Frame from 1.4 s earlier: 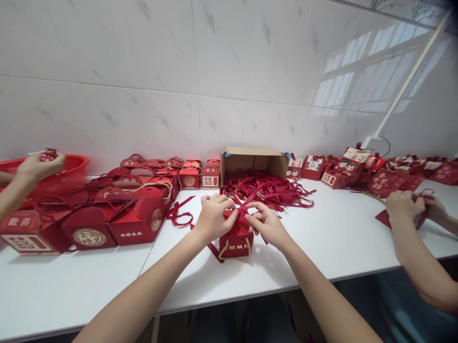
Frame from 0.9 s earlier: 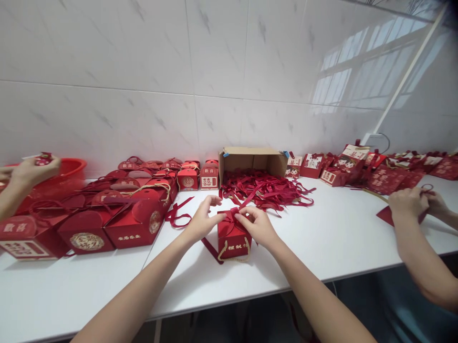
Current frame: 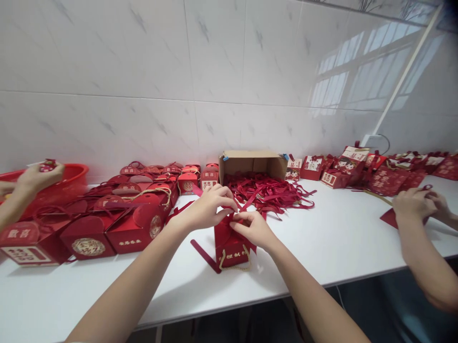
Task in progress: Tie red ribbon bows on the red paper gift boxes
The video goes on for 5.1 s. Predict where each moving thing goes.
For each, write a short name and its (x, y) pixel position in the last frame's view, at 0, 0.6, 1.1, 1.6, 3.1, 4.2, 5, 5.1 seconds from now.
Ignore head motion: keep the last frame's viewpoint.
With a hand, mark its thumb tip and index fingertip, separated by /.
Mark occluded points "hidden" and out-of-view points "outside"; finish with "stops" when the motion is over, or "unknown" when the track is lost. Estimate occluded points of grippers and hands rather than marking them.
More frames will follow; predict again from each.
red gift box with gold rope handle: (233, 244) (232, 246) (231, 247) (233, 249) (232, 256) stops
red satin ribbon bow: (232, 217) (231, 219) (229, 223) (231, 223) (231, 233) stops
left hand: (231, 211)/(237, 216) (227, 218)/(226, 221) (227, 223)/(225, 225) (227, 223)/(227, 218) (228, 231)/(230, 231) (227, 232)/(231, 230) (223, 229)/(226, 226) (226, 231)/(227, 228)
right hand: (231, 224)/(227, 225) (232, 218)/(236, 214) (229, 227)/(228, 221) (232, 224)/(230, 229) (234, 225)/(228, 220) (236, 239)/(225, 244) stops

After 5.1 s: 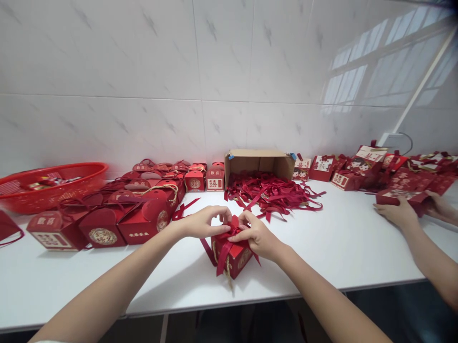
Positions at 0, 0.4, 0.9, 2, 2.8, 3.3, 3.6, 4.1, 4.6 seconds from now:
red satin ribbon bow: (232, 228) (233, 229) (234, 229) (233, 229) (234, 227) (239, 225) stops
left hand: (228, 228)/(229, 226) (234, 233)/(230, 231) (233, 234)/(228, 236) (225, 226)/(229, 231) (221, 225)/(225, 234) (242, 222)/(233, 228) (242, 222)/(231, 224) (239, 227)/(226, 226) (244, 226)/(231, 230)
right hand: (239, 235)/(227, 244) (238, 235)/(227, 243) (239, 236)/(228, 244) (244, 228)/(244, 230) (245, 224)/(240, 224) (243, 222)/(241, 221) (244, 220)/(242, 220) (249, 221)/(248, 222) (249, 218)/(249, 218)

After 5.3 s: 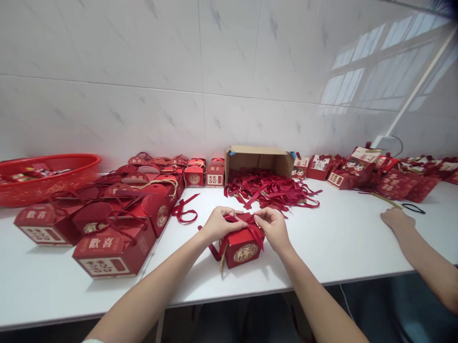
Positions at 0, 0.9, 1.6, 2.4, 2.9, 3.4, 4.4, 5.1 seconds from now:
red gift box with gold rope handle: (241, 246) (241, 246) (368, 203) (368, 203) hidden hidden hidden hidden
red gift box with red cord handle: (114, 250) (114, 250) (114, 250) (114, 250) (123, 250) (232, 215) stops
left hand: (248, 225)/(232, 227) (225, 199)/(237, 208) (227, 201)/(228, 199) unknown
right hand: (254, 216)/(255, 217) (262, 258)/(259, 210) (310, 233)/(332, 224) (307, 241)/(311, 232) (308, 246)/(311, 235) (308, 244)/(311, 234) (254, 200)/(248, 196) (249, 199)/(249, 198)

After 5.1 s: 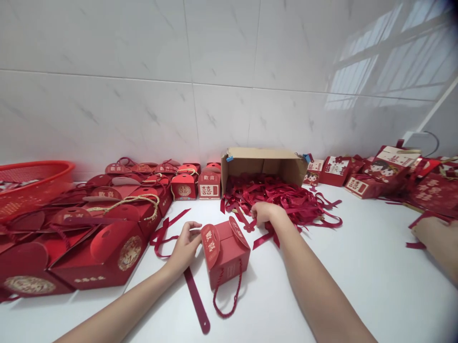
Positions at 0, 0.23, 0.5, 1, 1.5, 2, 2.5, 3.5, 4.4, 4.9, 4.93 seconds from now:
red gift box with red cord handle: (225, 252) (226, 251) (225, 251) (228, 255) (231, 260) (227, 262) (216, 264) stops
long red satin ribbon: hidden (258, 199) (260, 212) (265, 247) (275, 319) (276, 323) (276, 327) (272, 326) (264, 302) (252, 265) (245, 247)
left hand: (207, 231)/(200, 228) (207, 231)/(201, 228) (207, 230)/(202, 228) (190, 187)/(184, 185) (224, 234)/(227, 229) (218, 238)/(234, 232) (207, 241)/(229, 238) (227, 233)/(225, 240) (224, 210)/(225, 215) (207, 249)/(207, 235) (207, 247)/(209, 233)
right hand: (252, 220)/(252, 217) (256, 202)/(256, 202) unknown

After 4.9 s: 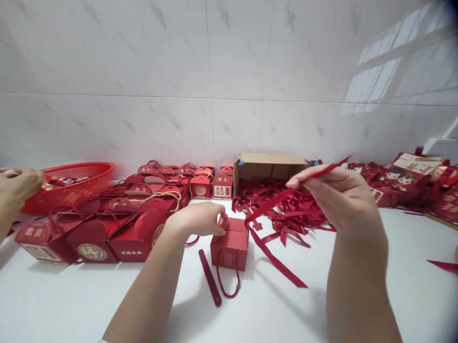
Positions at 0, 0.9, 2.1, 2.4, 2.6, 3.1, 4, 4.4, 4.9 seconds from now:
red gift box with red cord handle: (230, 245) (238, 241) (237, 243) (237, 244) (237, 245) (232, 238) stops
long red satin ribbon: (252, 221) (258, 242) (258, 244) (258, 243) (258, 244) (246, 228) (237, 217) stops
left hand: (222, 232)/(223, 222) (221, 217)/(231, 205) (220, 220)/(236, 211) (220, 221)/(234, 215) (223, 219)/(226, 225) (213, 172)/(212, 179) (207, 191)/(210, 178) (208, 183)/(201, 186) (188, 178)/(181, 170)
right hand: (308, 179)/(299, 179) (241, 212)/(247, 220) (237, 216)/(247, 222) (231, 214)/(235, 222) (230, 215)/(231, 221) (252, 211)/(258, 216) (265, 231)/(262, 229) (265, 230)/(270, 229) (270, 211)/(290, 220)

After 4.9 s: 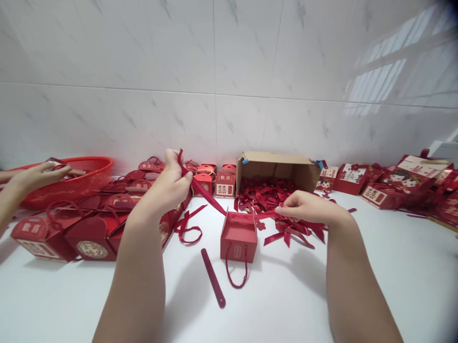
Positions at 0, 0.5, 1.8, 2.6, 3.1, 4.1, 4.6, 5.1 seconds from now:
red gift box with red cord handle: (238, 238) (238, 238) (243, 258) (243, 258) (240, 258) (241, 259) (243, 257) (254, 266)
long red satin ribbon: (241, 220) (241, 220) (243, 234) (244, 233) (240, 234) (241, 235) (243, 233) (254, 238)
left hand: (193, 176)/(186, 166) (211, 168)/(206, 161) (232, 172)/(232, 175) (232, 168)/(229, 167) (229, 166)/(225, 172) (230, 176)/(227, 171) (230, 174)/(234, 166) (232, 173)/(236, 160)
right hand: (277, 212)/(297, 221) (287, 173)/(283, 187) (286, 173)/(282, 174) (283, 172)/(282, 168) (285, 173)/(285, 169) (287, 171)/(283, 170) (287, 170)/(284, 169) (298, 168)/(295, 167)

